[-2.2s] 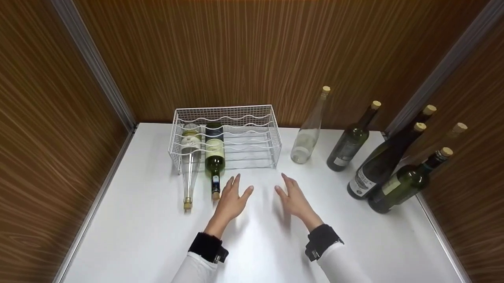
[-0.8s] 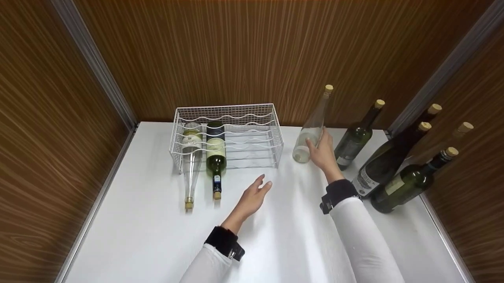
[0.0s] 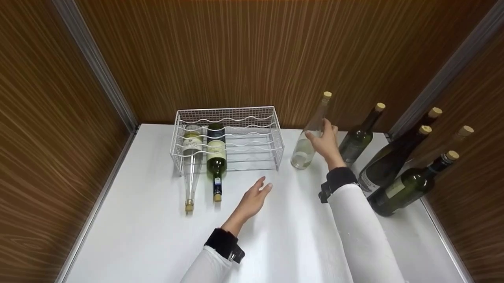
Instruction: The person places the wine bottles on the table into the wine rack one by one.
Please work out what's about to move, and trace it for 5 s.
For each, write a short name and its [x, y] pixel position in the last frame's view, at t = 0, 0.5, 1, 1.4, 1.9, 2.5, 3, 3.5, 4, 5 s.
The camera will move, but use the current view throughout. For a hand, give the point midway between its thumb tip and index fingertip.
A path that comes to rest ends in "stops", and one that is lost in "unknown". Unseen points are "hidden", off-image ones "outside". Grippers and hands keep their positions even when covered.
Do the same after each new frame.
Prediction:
clear glass wine bottle with yellow-white label: [310, 135] [311, 139] [313, 146] [311, 152] [304, 163] [290, 177] [284, 187] [283, 194] [285, 194] [267, 194]
left hand: [272, 177] [274, 175] [277, 169] [279, 166] [282, 165] [273, 169] [271, 187] [274, 204] [275, 213] [260, 216]
right hand: [320, 123] [318, 129] [317, 137] [315, 140] [305, 156] [290, 176] [282, 190] [281, 200] [287, 197] [289, 195]

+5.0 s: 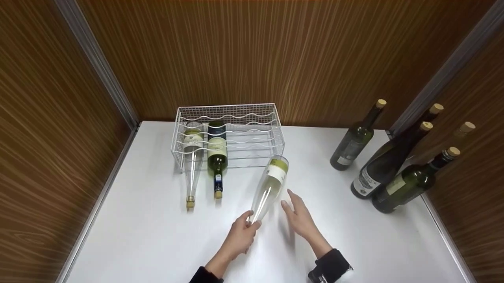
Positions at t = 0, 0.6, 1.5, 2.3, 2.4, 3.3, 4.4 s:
clear glass wine bottle with yellow-white label: [268, 191] [254, 182] [242, 170] [240, 159] [240, 159] [241, 155] [241, 154]
left hand: [261, 213] [250, 207] [245, 194] [244, 180] [245, 179] [246, 176] [248, 175]
right hand: [290, 192] [280, 190] [270, 189] [266, 186] [266, 187] [266, 185] [264, 181]

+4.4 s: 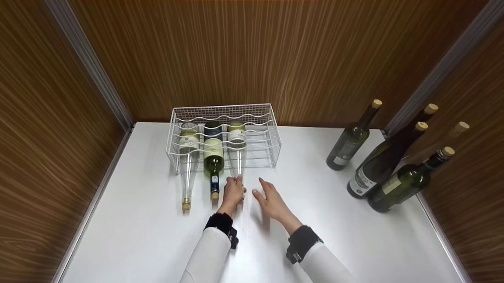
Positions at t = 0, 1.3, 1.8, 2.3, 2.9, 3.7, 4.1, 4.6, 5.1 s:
left hand: [245, 176] [243, 177] [243, 177] [243, 178] [242, 173] [260, 175] [275, 179] [287, 184] [293, 186]
right hand: [261, 182] [258, 181] [258, 181] [259, 182] [270, 181] [292, 182] [314, 182] [354, 180] [382, 173]

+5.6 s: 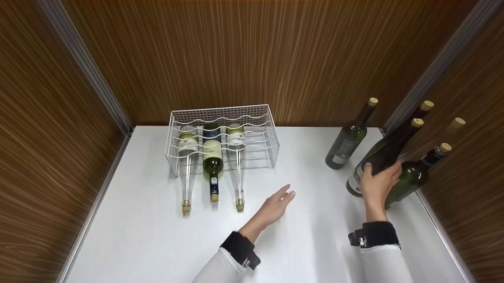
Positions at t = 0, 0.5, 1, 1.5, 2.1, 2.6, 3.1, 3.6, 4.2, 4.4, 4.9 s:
tall dark tapered wine bottle with black-and-white label: [380, 159] [380, 160] [377, 160] [372, 162] [353, 167] [333, 172] [317, 184] [311, 190] stops
left hand: [296, 185] [303, 184] [310, 180] [311, 178] [306, 173] [297, 169] [287, 169] [286, 183] [291, 210] [290, 213] [292, 216]
right hand: [391, 159] [398, 146] [395, 148] [388, 149] [364, 156] [332, 168] [310, 184] [299, 194] [300, 202] [303, 201] [316, 193]

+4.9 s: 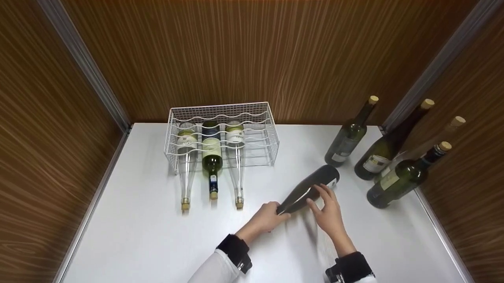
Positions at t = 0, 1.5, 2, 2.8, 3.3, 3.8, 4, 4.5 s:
tall dark tapered wine bottle with black-and-white label: [308, 191] [272, 195] [258, 192] [252, 176] [254, 168] [257, 161] [256, 157] [257, 154]
left hand: [291, 213] [264, 223] [253, 224] [254, 208] [258, 199] [264, 190] [265, 185] [267, 177]
right hand: [315, 191] [299, 187] [284, 184] [277, 184] [277, 183] [277, 180] [277, 179] [278, 176]

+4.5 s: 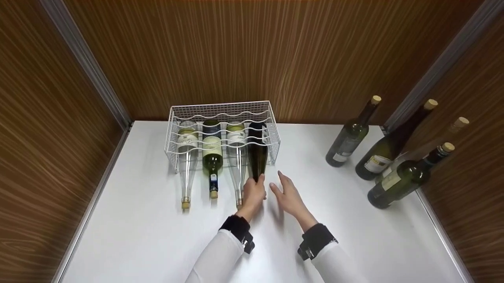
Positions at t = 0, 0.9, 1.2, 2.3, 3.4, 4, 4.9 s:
left hand: [268, 177] [267, 174] [268, 174] [269, 172] [272, 172] [274, 183] [287, 185]
right hand: [279, 175] [282, 176] [282, 176] [284, 176] [297, 181] [318, 183] [377, 191]

